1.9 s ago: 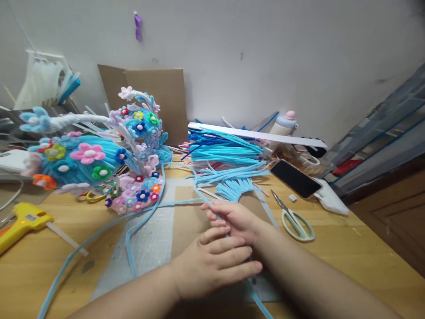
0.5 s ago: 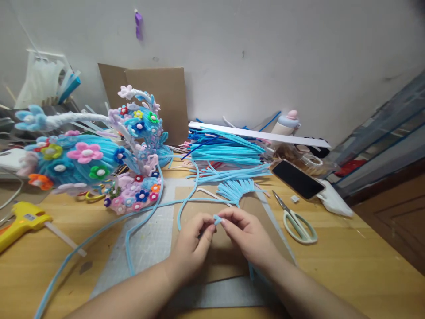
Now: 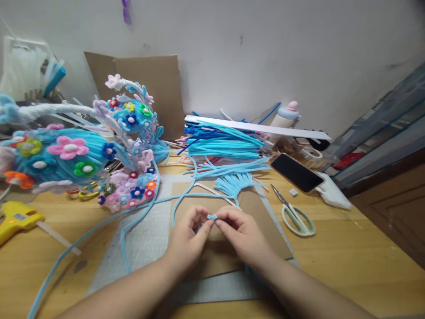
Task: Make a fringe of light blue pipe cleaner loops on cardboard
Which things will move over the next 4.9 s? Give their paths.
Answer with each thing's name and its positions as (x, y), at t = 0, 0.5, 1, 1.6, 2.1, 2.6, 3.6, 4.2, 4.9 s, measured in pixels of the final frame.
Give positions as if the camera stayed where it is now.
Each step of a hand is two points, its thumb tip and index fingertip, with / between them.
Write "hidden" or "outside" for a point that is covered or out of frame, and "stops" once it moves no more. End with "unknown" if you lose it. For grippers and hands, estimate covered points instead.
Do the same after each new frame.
light blue pipe cleaner: (256, 275) (254, 276) (251, 278) (254, 278) (258, 281) (264, 281) (268, 280) (278, 240) (253, 305)
left hand: (212, 220)/(210, 217) (212, 225)/(211, 227) (209, 224)/(215, 225) (208, 228)/(219, 223) (213, 232)/(220, 228) (214, 231)/(212, 231) (215, 237)/(217, 239) (215, 247)/(210, 251) (219, 243)/(215, 251)
right hand: (216, 220)/(213, 223) (214, 217)/(216, 228) (215, 214)/(218, 226) (217, 220)/(217, 225) (216, 226)/(220, 233) (219, 227)/(221, 231) (223, 237)/(222, 244) (223, 254)/(231, 264) (224, 246)/(227, 255)

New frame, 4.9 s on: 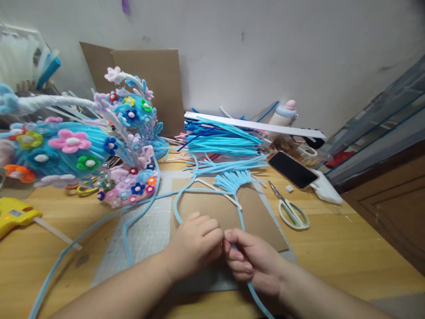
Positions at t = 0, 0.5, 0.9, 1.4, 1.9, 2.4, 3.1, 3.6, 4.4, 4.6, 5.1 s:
long light blue pipe cleaner strand: (179, 195) (180, 194) (180, 196) (179, 196) (180, 198) (181, 200) (183, 201) (183, 200) (183, 197) (183, 197) (191, 202)
light blue pipe cleaner: (254, 292) (262, 295) (225, 240) (262, 289) (258, 293) (258, 255) (283, 247) (229, 247) (270, 290) (230, 244) (277, 256)
left hand: (220, 236)/(217, 244) (220, 239)/(216, 245) (213, 240)/(214, 243) (218, 241)/(222, 241) (219, 241)/(217, 246) (221, 245)/(218, 250) (221, 248)/(219, 255) (222, 247)/(221, 253) (224, 244)/(221, 252) (227, 245)/(221, 252) (194, 205)/(194, 193)
right hand: (225, 239)/(228, 247) (227, 241)/(227, 252) (225, 247)/(234, 256) (229, 240)/(230, 247) (225, 239)/(230, 247) (230, 246)/(230, 253) (232, 253)/(238, 262) (232, 258)/(243, 269) (229, 243)/(236, 249) (233, 248)/(239, 261) (237, 215)/(233, 220)

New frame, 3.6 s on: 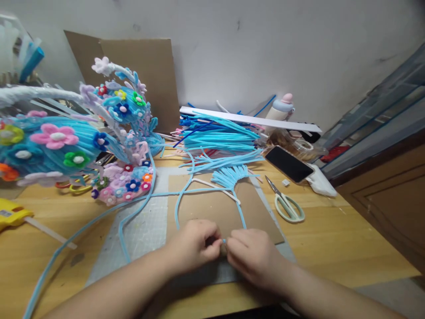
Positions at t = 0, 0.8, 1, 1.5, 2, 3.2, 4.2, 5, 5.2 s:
long light blue pipe cleaner strand: (179, 197) (179, 193) (179, 193) (187, 198) (156, 164) (133, 187) (132, 189) stops
light blue pipe cleaner: (225, 241) (265, 282) (226, 239) (273, 249) (208, 217) (163, 230) (154, 238) stops
light blue pipe cleaner: hidden hidden hidden hidden hidden (227, 162) (212, 210) (288, 243) (287, 241)
left hand: (219, 242)/(217, 247) (221, 239)/(218, 246) (223, 240)/(218, 247) (190, 201)/(190, 189) (228, 262)/(228, 260) (221, 240)/(230, 235) (210, 209)/(207, 213) (208, 212)/(207, 215) (207, 208)/(206, 210)
right hand: (228, 252)/(239, 262) (225, 237)/(232, 243) (229, 243)/(235, 254) (234, 210)/(230, 215) (192, 190)/(184, 188) (211, 157)/(206, 158) (215, 211)/(205, 213) (211, 204)/(211, 213) (210, 207)/(209, 213)

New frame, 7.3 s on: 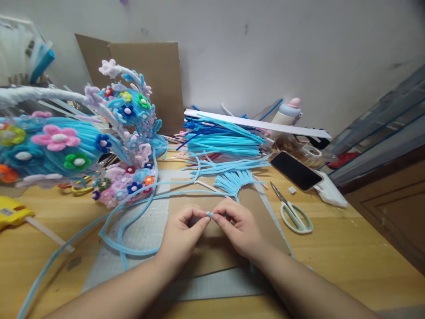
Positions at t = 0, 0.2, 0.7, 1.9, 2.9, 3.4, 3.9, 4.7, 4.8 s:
long light blue pipe cleaner strand: (133, 194) (133, 194) (134, 194) (134, 196) (134, 199) (132, 201) (135, 205) stops
light blue pipe cleaner: (150, 252) (150, 251) (151, 251) (150, 254) (152, 243) (151, 247) (132, 265) (148, 244) (147, 245)
light blue pipe cleaner: (212, 214) (212, 214) (213, 214) (212, 214) (256, 259) (218, 225) (216, 225) (255, 272) (257, 278)
left hand: (209, 218)/(208, 220) (211, 217)/(207, 218) (213, 217)/(206, 218) (211, 218)/(208, 211) (206, 229)/(219, 214) (213, 230)/(222, 226) (211, 231)/(215, 227) (211, 230)/(210, 234) (213, 234)/(212, 239)
right hand: (214, 216)/(212, 220) (213, 215)/(211, 220) (212, 215)/(211, 224) (212, 217)/(209, 221) (215, 214)/(217, 222) (217, 230)/(221, 235) (215, 226)/(221, 230) (218, 230)/(218, 235) (221, 233)/(221, 238)

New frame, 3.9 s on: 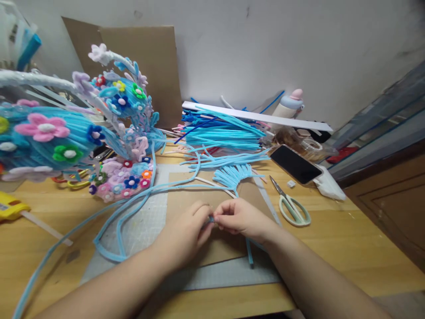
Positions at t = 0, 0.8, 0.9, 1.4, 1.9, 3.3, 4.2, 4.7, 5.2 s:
long light blue pipe cleaner strand: (131, 199) (131, 199) (131, 200) (128, 200) (126, 201) (126, 202) (123, 202) stops
light blue pipe cleaner: (129, 258) (145, 238) (145, 238) (146, 247) (146, 247) (135, 257) (138, 256) (122, 263) (124, 264)
light blue pipe cleaner: (214, 219) (253, 264) (255, 269) (269, 216) (259, 286) (270, 226) (255, 277) (218, 233) (267, 291)
left hand: (210, 225)/(213, 220) (209, 224)/(208, 228) (212, 227)/(211, 232) (212, 233)/(210, 243) (214, 241)/(217, 245) (212, 242)/(210, 246) (214, 242)/(214, 245) (211, 232)/(210, 239) (212, 234)/(210, 242)
right hand: (213, 219)/(219, 224) (216, 223)/(217, 228) (219, 226)/(219, 231) (221, 245)/(223, 253) (223, 238)/(229, 238) (220, 248)/(226, 256) (222, 240)/(222, 244) (218, 236)/(224, 241) (217, 238)/(228, 241)

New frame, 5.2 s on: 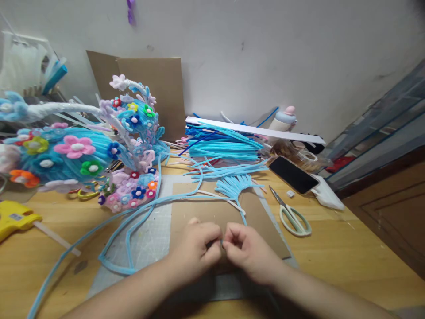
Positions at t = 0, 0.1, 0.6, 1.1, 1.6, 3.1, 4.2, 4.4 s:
long light blue pipe cleaner strand: (133, 214) (131, 214) (133, 214) (132, 215) (133, 213) (131, 214) (123, 219) (122, 219)
light blue pipe cleaner: (134, 272) (133, 272) (136, 271) (137, 271) (139, 269) (128, 270) (151, 229) (150, 229)
light blue pipe cleaner: (271, 299) (274, 246) (261, 287) (265, 288) (265, 291) (271, 228) (206, 221) (205, 221)
left hand: (216, 243)/(214, 251) (216, 243)/(215, 252) (218, 241)/(219, 248) (222, 246)/(217, 249) (225, 247)/(217, 252) (213, 240)/(216, 247) (221, 259)/(235, 252) (221, 259)/(236, 252)
right hand: (221, 246)/(232, 249) (221, 255)/(230, 262) (227, 242)/(234, 245) (226, 243)/(231, 250) (230, 251)/(235, 250) (231, 251)/(234, 260) (219, 177)/(215, 174) (219, 174)/(217, 176)

